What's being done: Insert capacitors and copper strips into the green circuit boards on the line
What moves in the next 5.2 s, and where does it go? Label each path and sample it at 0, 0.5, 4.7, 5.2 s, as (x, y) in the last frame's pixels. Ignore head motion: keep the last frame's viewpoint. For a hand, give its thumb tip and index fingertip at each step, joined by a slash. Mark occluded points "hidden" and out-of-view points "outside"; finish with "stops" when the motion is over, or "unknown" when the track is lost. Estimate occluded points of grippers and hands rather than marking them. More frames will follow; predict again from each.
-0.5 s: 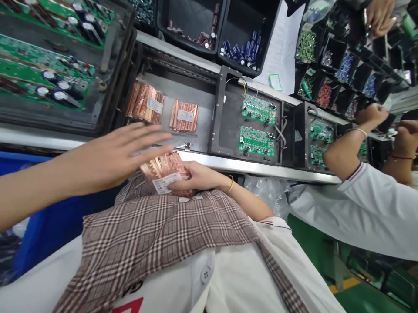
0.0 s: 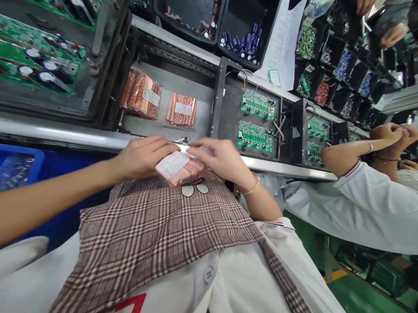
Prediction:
clear bag of copper strips: (179, 167) (188, 171) hidden hidden
black tray with two green circuit boards: (251, 117) (251, 117) (206, 109) (182, 90)
left hand: (176, 162)/(179, 154) (192, 195)/(201, 188) unknown
right hand: (182, 154)/(184, 151) (176, 159)/(173, 151) (167, 136)/(164, 132) (192, 75)/(193, 83)

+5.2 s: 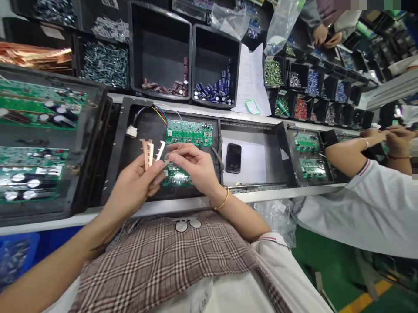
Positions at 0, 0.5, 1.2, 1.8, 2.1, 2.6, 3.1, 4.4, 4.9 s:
bunch of copper strips: (152, 155) (150, 134) (153, 141) (159, 147) (158, 144) (153, 152) hidden hidden hidden
left hand: (169, 161)/(164, 162) (163, 140)/(154, 146) (160, 147)/(156, 152) (166, 148)/(164, 155) (167, 150)/(158, 157) (156, 156)/(151, 162) unknown
right hand: (168, 158)/(172, 159) (186, 129)/(182, 132) (185, 128)/(180, 131) (182, 140)/(175, 145) (197, 135)/(189, 140) (181, 150)/(169, 150) (196, 168)/(187, 170) (188, 186)/(181, 186) (193, 179)/(182, 178)

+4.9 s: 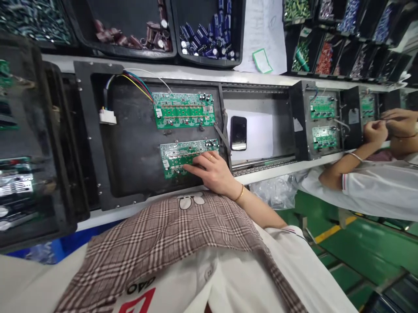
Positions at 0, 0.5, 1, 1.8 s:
right hand: (197, 167)/(184, 167) (196, 143)/(189, 123) (213, 100)/(211, 98) (196, 103)/(193, 89)

